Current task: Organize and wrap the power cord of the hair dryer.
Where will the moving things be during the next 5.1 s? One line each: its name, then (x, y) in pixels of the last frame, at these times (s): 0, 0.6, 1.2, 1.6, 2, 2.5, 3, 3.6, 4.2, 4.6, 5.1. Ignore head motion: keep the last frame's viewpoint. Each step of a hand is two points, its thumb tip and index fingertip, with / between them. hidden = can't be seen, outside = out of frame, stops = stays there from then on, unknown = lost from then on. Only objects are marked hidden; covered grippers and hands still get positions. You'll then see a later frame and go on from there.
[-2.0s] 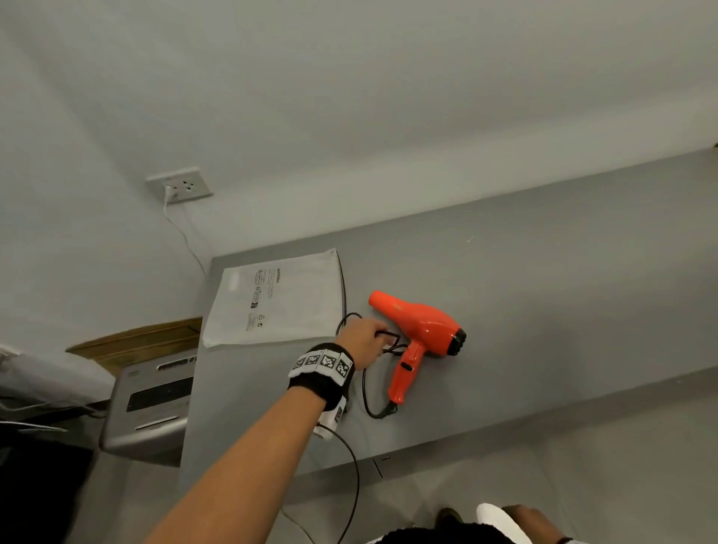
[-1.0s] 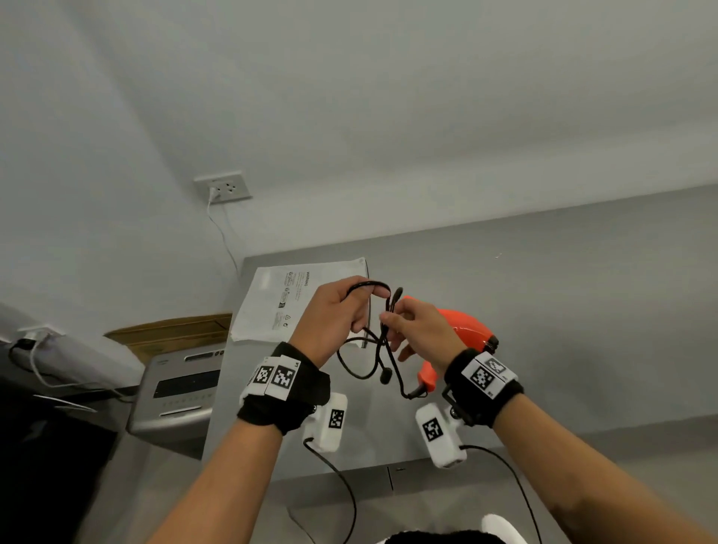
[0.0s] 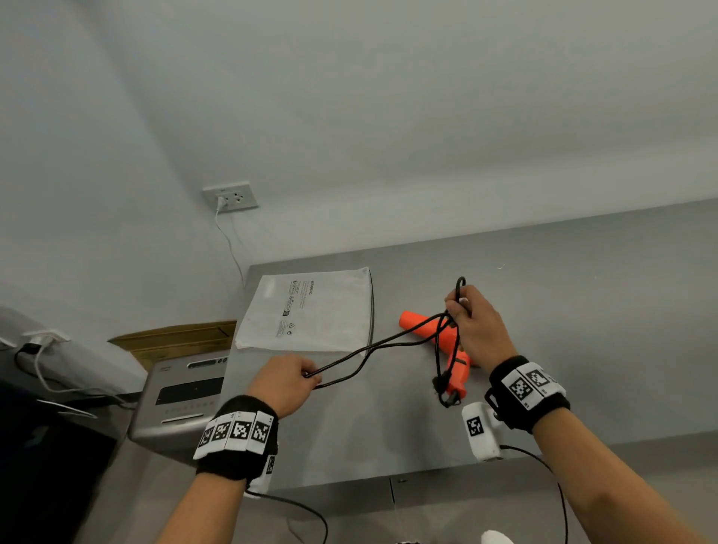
orange hair dryer with black power cord: (447, 339) (431, 353) (448, 337) (434, 374) (452, 349) (445, 364) (449, 340) (432, 350) (391, 391) (378, 426) (395, 418)
left hand: (321, 373)/(320, 382) (379, 351)/(364, 336) (277, 282)/(295, 289) (334, 283)/(342, 293) (329, 333)/(326, 341) (371, 305)/(380, 303) (334, 342)/(337, 349) (373, 284)/(369, 316) (397, 302)/(399, 332) (380, 297)/(402, 313) (405, 298)/(429, 303)
right hand: (451, 303)/(448, 306) (415, 322)/(413, 329) (458, 349)/(458, 358) (392, 315)/(386, 278) (490, 253)/(486, 266) (391, 319)/(384, 287) (522, 251)/(517, 264) (483, 301)/(476, 265) (480, 209)/(474, 225) (395, 363)/(407, 367) (423, 312)/(417, 306)

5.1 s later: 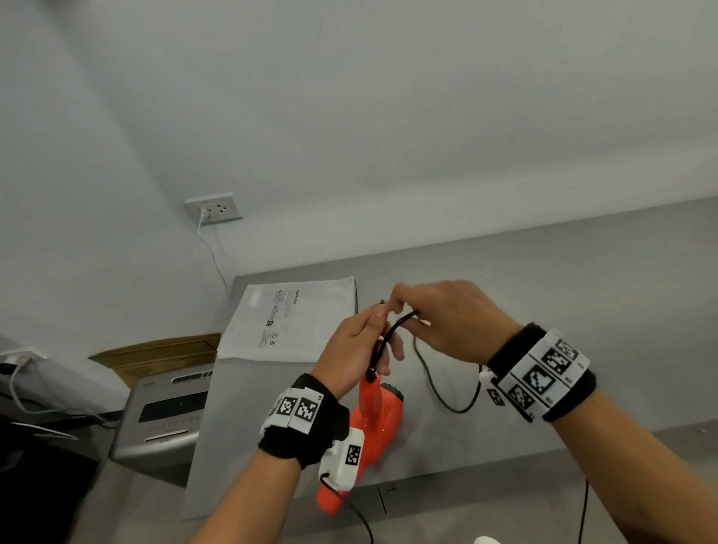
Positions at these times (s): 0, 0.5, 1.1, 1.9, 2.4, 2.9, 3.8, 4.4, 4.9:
orange hair dryer with black power cord: (376, 424) (374, 423) (377, 416) (376, 418) (367, 409) (378, 409) (376, 412) (373, 419) (372, 421)
left hand: (383, 304)/(408, 309) (391, 312)/(400, 350) (376, 306)/(400, 306) (403, 322)/(392, 357) (378, 298)/(380, 337) (384, 305)/(399, 313) (392, 329)/(401, 337) (364, 311)/(375, 330) (371, 312)/(380, 335)
right hand: (401, 318)/(395, 312) (401, 313)/(400, 317) (386, 374)/(384, 368) (399, 326)/(403, 321) (395, 317)/(403, 318) (390, 335)/(392, 323) (409, 319)/(415, 328) (455, 399)/(454, 406) (413, 386)/(417, 390)

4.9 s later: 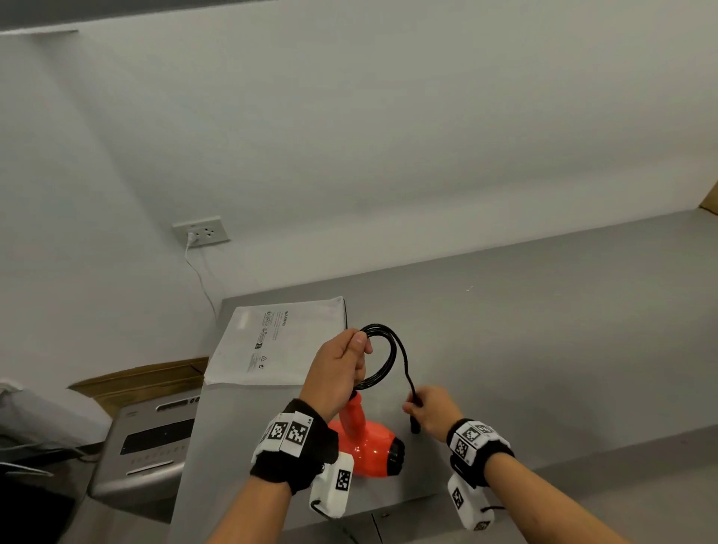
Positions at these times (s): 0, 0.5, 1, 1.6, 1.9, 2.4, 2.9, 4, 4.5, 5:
orange hair dryer with black power cord: (363, 445) (355, 439) (371, 448) (363, 444) (372, 437) (377, 428) (373, 431) (373, 431) (375, 433) (366, 424)
left hand: (359, 334)/(369, 357) (355, 331)/(365, 351) (364, 331)/(374, 350) (348, 325)/(357, 342) (362, 323)/(374, 343) (361, 316)/(376, 335) (345, 308)/(359, 323) (348, 319)/(370, 333) (361, 327)/(381, 335) (316, 336)/(320, 329)
right hand: (404, 406)/(408, 411) (399, 342)/(396, 340) (391, 374)/(393, 373) (448, 356)/(441, 366) (397, 343)/(396, 344) (382, 356)/(392, 352) (386, 404)/(384, 405) (383, 365)/(370, 380) (388, 325)/(393, 313) (405, 326)/(403, 341)

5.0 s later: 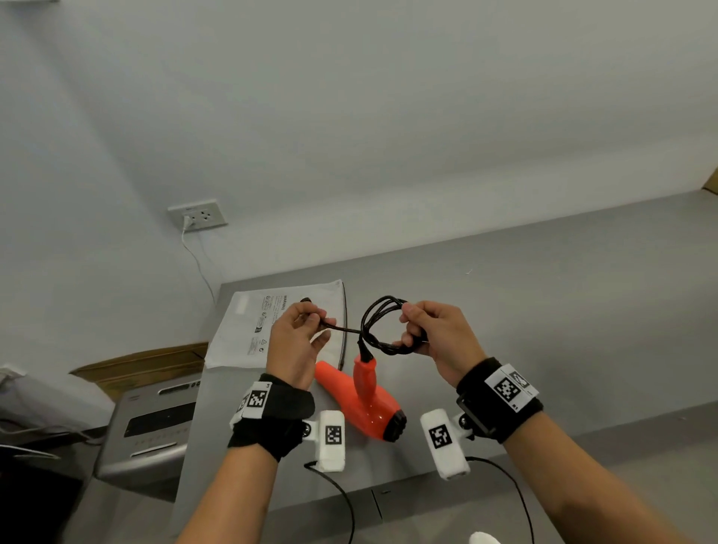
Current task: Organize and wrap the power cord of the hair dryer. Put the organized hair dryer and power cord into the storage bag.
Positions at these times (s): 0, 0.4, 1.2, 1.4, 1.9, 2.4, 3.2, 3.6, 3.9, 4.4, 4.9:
orange hair dryer with black power cord: (366, 404) (369, 403) (377, 400) (380, 399) (388, 410) (398, 419) (390, 402) stops
translucent white zip storage bag: (267, 323) (267, 323) (267, 323) (267, 323) (267, 323) (267, 323) (267, 323) (267, 323) (297, 318) (348, 311) (321, 338)
left hand: (316, 317)/(319, 310) (370, 325)/(366, 324) (367, 311)/(376, 293) (370, 310)/(376, 288) (406, 328)/(410, 285) (403, 404)/(383, 370) (360, 360)/(357, 344) unknown
right hand: (405, 306)/(402, 321) (399, 297)/(397, 312) (395, 318)/(400, 319) (408, 321)/(405, 309) (422, 312)/(418, 305) (479, 351)/(475, 343) (514, 462)/(522, 470) unknown

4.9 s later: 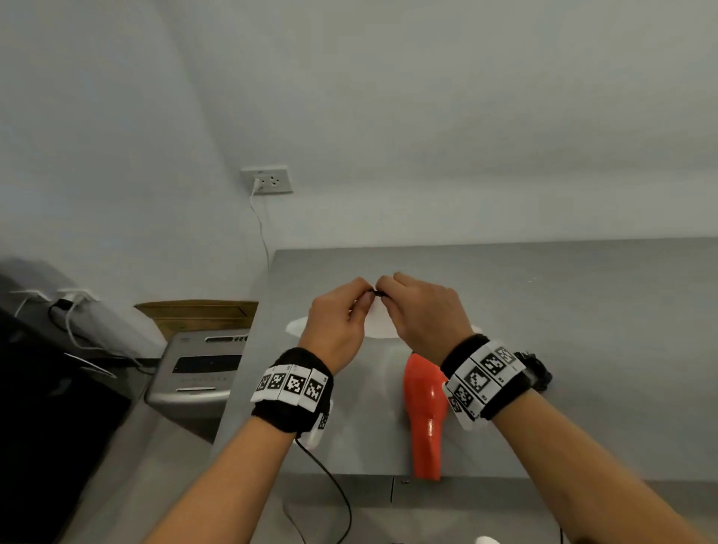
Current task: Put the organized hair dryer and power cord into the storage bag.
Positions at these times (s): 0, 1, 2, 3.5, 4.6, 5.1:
orange hair dryer with black power cord: (425, 399) (425, 399) (425, 399) (459, 323) (416, 350) (418, 313)
translucent white zip storage bag: (379, 322) (393, 330) (387, 350) (336, 340) (378, 376) (396, 312)
left hand: (368, 295)/(375, 301) (391, 378)/(400, 379) (360, 312)/(352, 321) (374, 319)/(369, 329) (396, 293)/(394, 300) (470, 347)/(462, 329)
right hand: (386, 296)/(385, 295) (444, 294)/(435, 310) (449, 316)/(461, 343) (517, 375)/(528, 366) (445, 410)/(463, 384) (463, 354)/(475, 350)

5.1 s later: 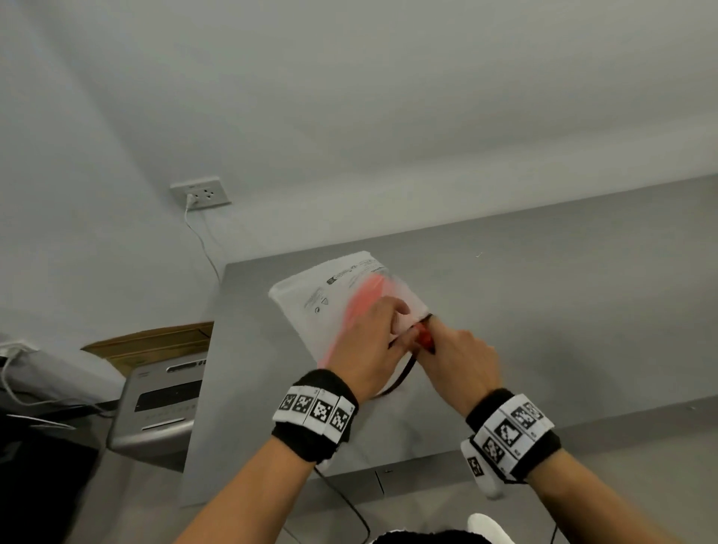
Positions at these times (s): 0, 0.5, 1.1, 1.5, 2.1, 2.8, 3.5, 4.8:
orange hair dryer with black power cord: (366, 305) (373, 305) (371, 277) (345, 286) (380, 355) (368, 353) (359, 383) (366, 374)
translucent white zip storage bag: (342, 308) (356, 308) (382, 302) (362, 297) (391, 356) (366, 328) (369, 357) (366, 357)
left hand: (416, 330)/(407, 313) (388, 371)/(381, 379) (436, 392)/(421, 407) (449, 301)/(420, 301) (403, 295)/(405, 282) (287, 283)/(296, 288) (297, 302)/(308, 304) (297, 296)/(310, 300)
right hand: (411, 337)/(424, 332) (440, 311)/(432, 315) (437, 303)/(432, 304) (411, 311)/(402, 307) (416, 341)/(409, 341) (425, 296)/(434, 305) (317, 302)/(320, 290) (370, 347)/(357, 281)

